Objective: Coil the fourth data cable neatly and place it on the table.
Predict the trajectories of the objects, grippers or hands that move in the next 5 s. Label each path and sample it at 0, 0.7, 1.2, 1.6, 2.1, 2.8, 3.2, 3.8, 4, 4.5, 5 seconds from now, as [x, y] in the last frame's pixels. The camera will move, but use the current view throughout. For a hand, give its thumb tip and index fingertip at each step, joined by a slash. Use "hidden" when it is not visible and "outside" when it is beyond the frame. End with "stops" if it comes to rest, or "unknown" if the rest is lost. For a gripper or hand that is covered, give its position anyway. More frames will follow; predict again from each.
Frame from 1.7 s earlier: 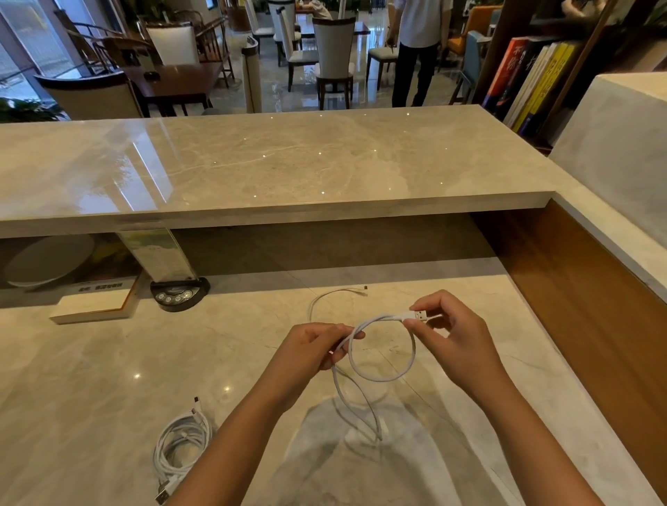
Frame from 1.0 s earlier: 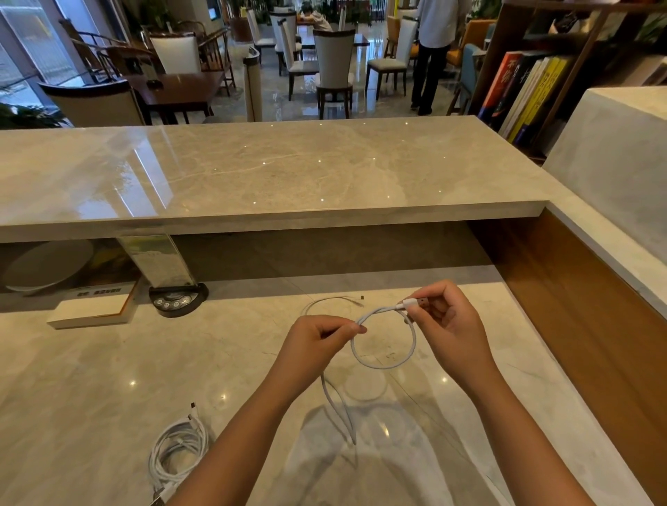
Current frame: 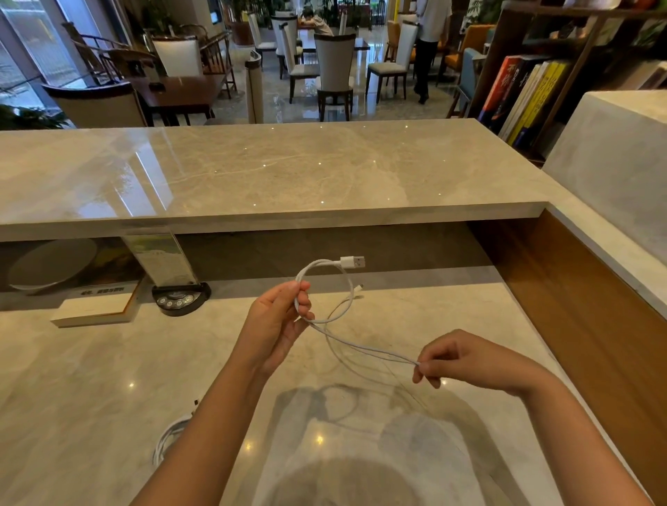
white USB data cable: [331, 303] [353, 338] [339, 331] [330, 313] [308, 298] [350, 352] [348, 345] [339, 340] [342, 331] [310, 315] [341, 330]
left hand: [301, 284]/[315, 287] [338, 326]/[348, 333] [341, 318]/[359, 321] [309, 302]/[326, 296] [279, 287]/[293, 285] [340, 336]/[354, 351] [331, 335]/[343, 346] [331, 332]/[350, 328] [329, 330]/[348, 321] [291, 314]/[299, 309] [314, 324]/[324, 323]
right hand: [415, 366]/[412, 382] [380, 297]/[377, 310] [346, 328]/[334, 297] [346, 351]/[334, 346] [369, 369]/[363, 387] [358, 309]/[362, 320] [391, 301]/[377, 306] [342, 328]/[330, 307] [333, 334]/[327, 308] [358, 380]/[360, 389] [392, 355]/[397, 340]

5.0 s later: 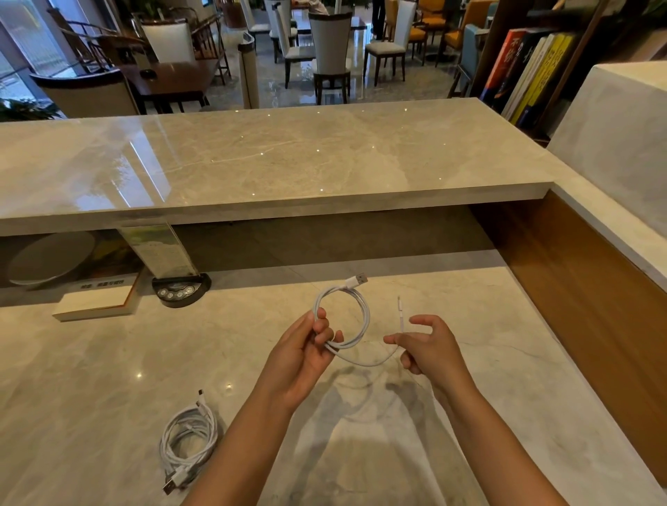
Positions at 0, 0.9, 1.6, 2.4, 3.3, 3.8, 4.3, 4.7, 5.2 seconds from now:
white USB data cable: [343, 317] [348, 331] [365, 343] [358, 362] [366, 357] [355, 366] [312, 389] [225, 421] [186, 428]
left hand: [316, 312]/[325, 311] [322, 324]/[331, 324] [340, 326]/[352, 341] [339, 334]/[348, 351] [349, 356]/[354, 338] [328, 366]/[338, 354] [320, 409]/[316, 386] [206, 462]/[218, 433] [152, 458]/[167, 440]
right hand: [395, 341]/[400, 326] [387, 316]/[381, 316] [396, 320]/[383, 318] [348, 333]/[354, 325] [376, 328]/[379, 334] [368, 340]/[373, 346] [323, 363]/[326, 368] [247, 403]/[251, 400] [210, 422]/[215, 420]

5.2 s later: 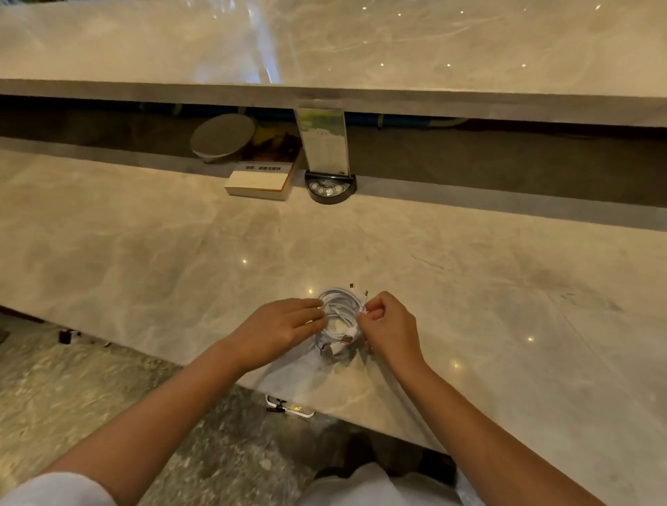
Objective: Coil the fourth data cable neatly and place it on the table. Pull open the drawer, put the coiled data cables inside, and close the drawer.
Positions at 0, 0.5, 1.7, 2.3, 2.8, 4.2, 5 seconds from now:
white drawer with wooden front and metal handle: hidden hidden hidden [592, 487] outside outside outside
left hand: [312, 327]/[323, 317] [304, 339]/[326, 324] [466, 409]/[453, 359] [462, 416]/[446, 366] [453, 409]/[443, 366] [461, 420]/[449, 371] [450, 422]/[438, 367]
right hand: [361, 315]/[366, 314] [359, 316]/[365, 315] outside outside/[567, 505] outside outside [381, 341]/[355, 312]

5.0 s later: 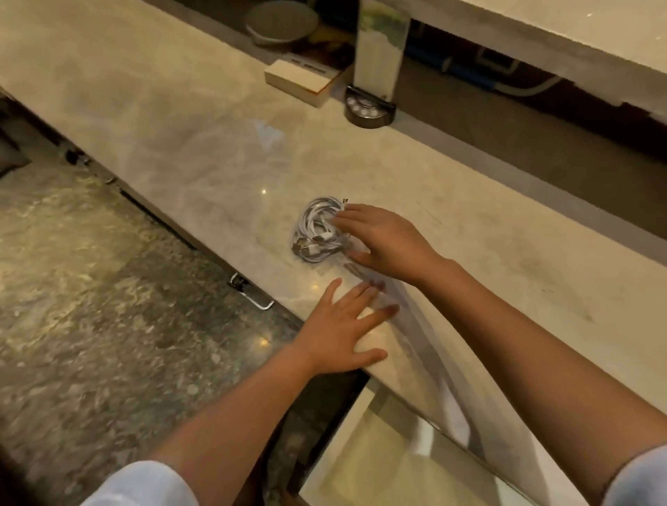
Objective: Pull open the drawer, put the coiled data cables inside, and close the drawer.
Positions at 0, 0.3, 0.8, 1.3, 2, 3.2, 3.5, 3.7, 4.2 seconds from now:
bundle of coiled white cables: [321, 230] [313, 226] [312, 230] [320, 236] [472, 322] [394, 443] [394, 450] [396, 447] [393, 451]
right hand: [353, 257]/[339, 221] [340, 256]/[322, 223] [332, 244]/[326, 230] [336, 252]/[333, 244] [462, 360]/[476, 357] [383, 488]/[388, 462] [397, 473]/[397, 469] [406, 459]/[404, 462] [400, 481]/[399, 485]

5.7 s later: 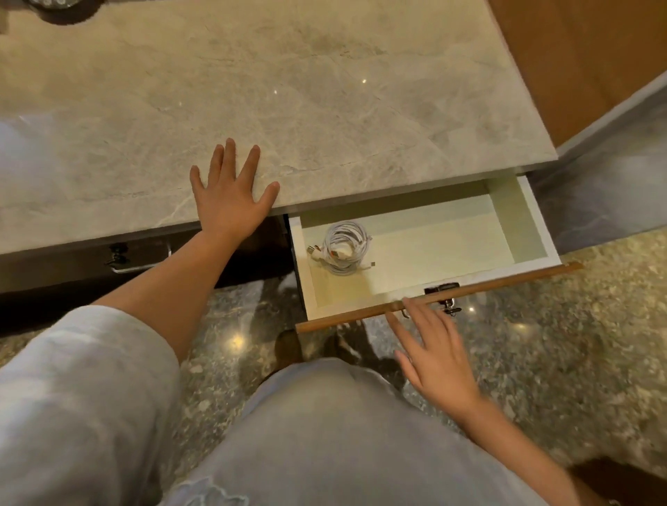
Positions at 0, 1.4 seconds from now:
white drawer with wooden front and metal handle: [427, 254] [404, 211]
right hand: [398, 343]/[393, 308] [354, 238]/[360, 220]

